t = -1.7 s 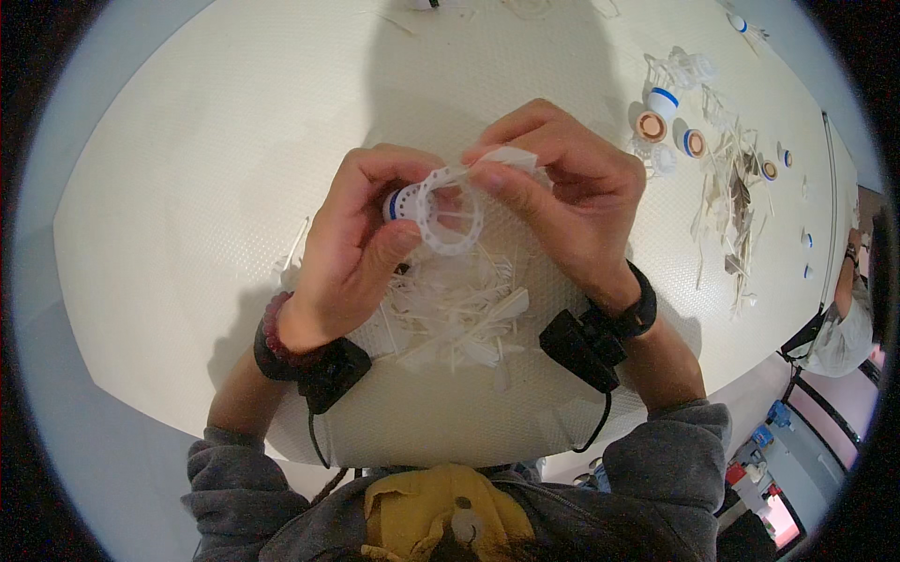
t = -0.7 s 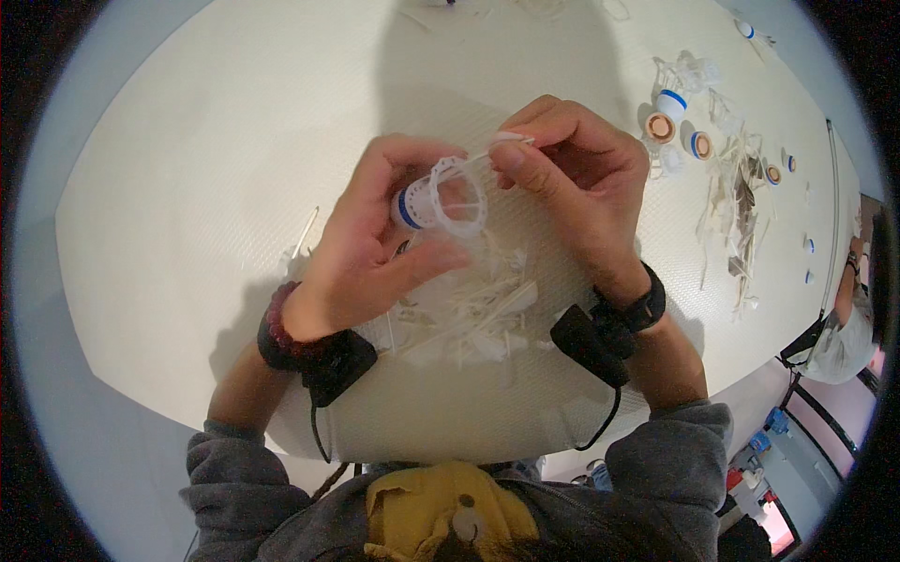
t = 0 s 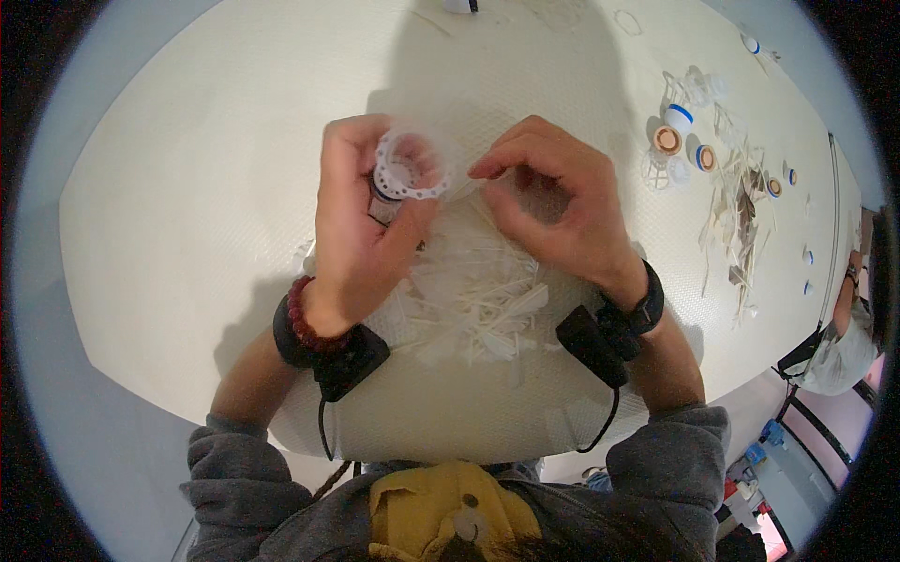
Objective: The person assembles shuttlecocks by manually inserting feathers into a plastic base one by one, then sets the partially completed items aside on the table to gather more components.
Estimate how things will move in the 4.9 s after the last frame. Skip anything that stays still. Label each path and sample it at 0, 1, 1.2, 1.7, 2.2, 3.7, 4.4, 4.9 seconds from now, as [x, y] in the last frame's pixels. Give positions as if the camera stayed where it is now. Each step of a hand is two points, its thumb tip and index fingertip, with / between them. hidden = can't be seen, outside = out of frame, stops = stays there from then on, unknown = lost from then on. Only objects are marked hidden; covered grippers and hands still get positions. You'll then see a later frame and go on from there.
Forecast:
white plastic shuttlecock base with blue band: [406, 167] [414, 185] [421, 191] [432, 216] [443, 217] [376, 188] [447, 187] [454, 186]
white feather: [418, 124] [410, 135] [418, 140] [465, 195] [483, 205] [506, 152] [542, 142] [544, 137]
white feather: [468, 190] [504, 165] [517, 166] [531, 196] stops
left hand: [429, 186]/[402, 139] [432, 196]/[422, 172] [442, 204]/[433, 184] [442, 211]/[445, 182] [437, 206]/[444, 190] [442, 189]/[427, 183] [455, 210]/[441, 160] [457, 208]/[449, 151]
right hand: [487, 201]/[487, 167] [515, 143]/[520, 122] [526, 142]/[533, 111] [502, 195]/[503, 127] [497, 210]/[487, 190] [507, 166]/[511, 120] [531, 151]/[536, 135] [536, 145]/[543, 133]

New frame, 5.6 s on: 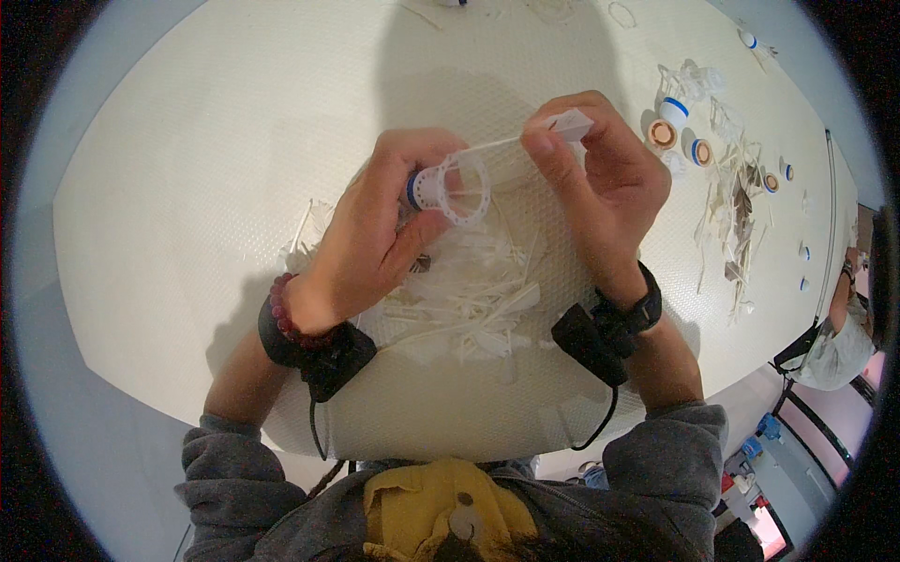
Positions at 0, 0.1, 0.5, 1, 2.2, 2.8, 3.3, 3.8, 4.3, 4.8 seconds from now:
white plastic shuttlecock base with blue band: [449, 188] [450, 190] [455, 198] [446, 198] [449, 208] [410, 171] [370, 154] [379, 166] [375, 184] [369, 188]
white feather: [536, 135] [534, 140] [515, 163] [514, 165] [499, 176] [427, 128] [369, 95] [383, 116] [384, 125] [380, 126]
white feather: [522, 191] [522, 191] [522, 191] [522, 191] [522, 191] [522, 191] [496, 174] [474, 161] [497, 153] [507, 165]
left hand: [447, 210]/[445, 151] [447, 213]/[451, 156] [449, 216]/[466, 161] [443, 217]/[451, 162] [453, 224]/[459, 170] [418, 192]/[416, 128] [403, 167]/[391, 133] [413, 164]/[404, 136] [426, 186]/[411, 173] [430, 195]/[416, 185]
right hand: [524, 136]/[539, 130] [521, 147]/[538, 136] [498, 172]/[521, 155] [496, 176]/[523, 159] [488, 186]/[500, 172] [536, 141]/[538, 129] [500, 200]/[494, 165] [480, 170]/[496, 160] [501, 151]/[515, 125] [498, 176]/[511, 169]

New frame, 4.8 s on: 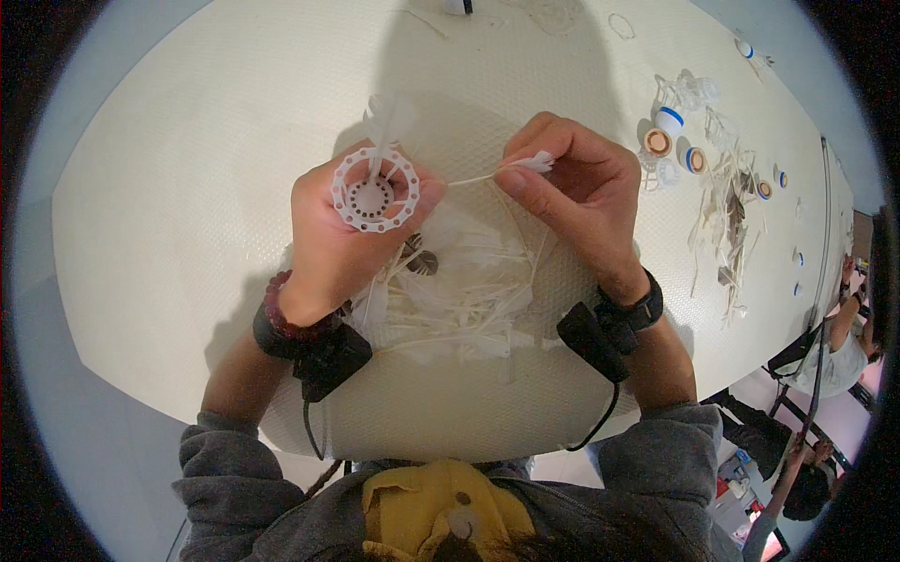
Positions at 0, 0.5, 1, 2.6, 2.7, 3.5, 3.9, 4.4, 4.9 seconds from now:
white plastic shuttlecock base with blue band: [374, 190] [373, 191] [420, 196] [450, 213] [451, 213] [445, 216] [446, 219] [445, 220] [449, 213]
white feather: [387, 129] [385, 131] [427, 133] [489, 157] [490, 157] [473, 166] [473, 169] [463, 172] [468, 163]
white feather: [509, 170] [508, 154] [548, 145] [508, 153] [508, 153] [501, 166] [499, 169] [488, 171] [492, 160]
left hand: [434, 198]/[420, 187] [433, 193]/[417, 184] [446, 208]/[428, 152] [448, 225]/[460, 178] [450, 227]/[459, 179] [454, 229]/[449, 181] [456, 227]/[454, 184] [446, 230]/[448, 184] [454, 231]/[454, 191]
right hand: [500, 181]/[513, 174] [497, 176]/[502, 161] [519, 159]/[526, 151] [491, 185]/[508, 169] [496, 180]/[514, 165] [491, 184]/[512, 170] [493, 180]/[510, 164] [480, 196]/[497, 174] [490, 184]/[504, 161]

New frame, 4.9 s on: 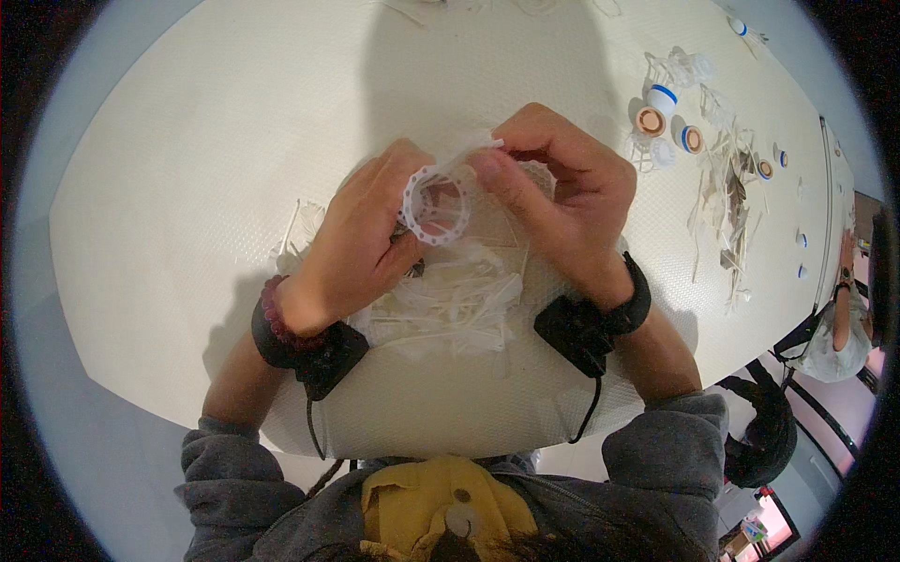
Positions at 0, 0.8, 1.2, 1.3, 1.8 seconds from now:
white plastic shuttlecock base with blue band: [433, 205] [386, 172] [362, 183] [360, 177] [379, 183]
white feather: [450, 152] [392, 124] [379, 124] [376, 122] [397, 134]
white feather: [472, 148] [546, 99] [487, 156] stops
left hand: [439, 223]/[437, 182] [419, 197]/[410, 172] stops
right hand: [471, 173]/[485, 148] [541, 107]/[542, 107] [487, 166]/[487, 147] [486, 168]/[485, 146] [469, 175]/[476, 159]

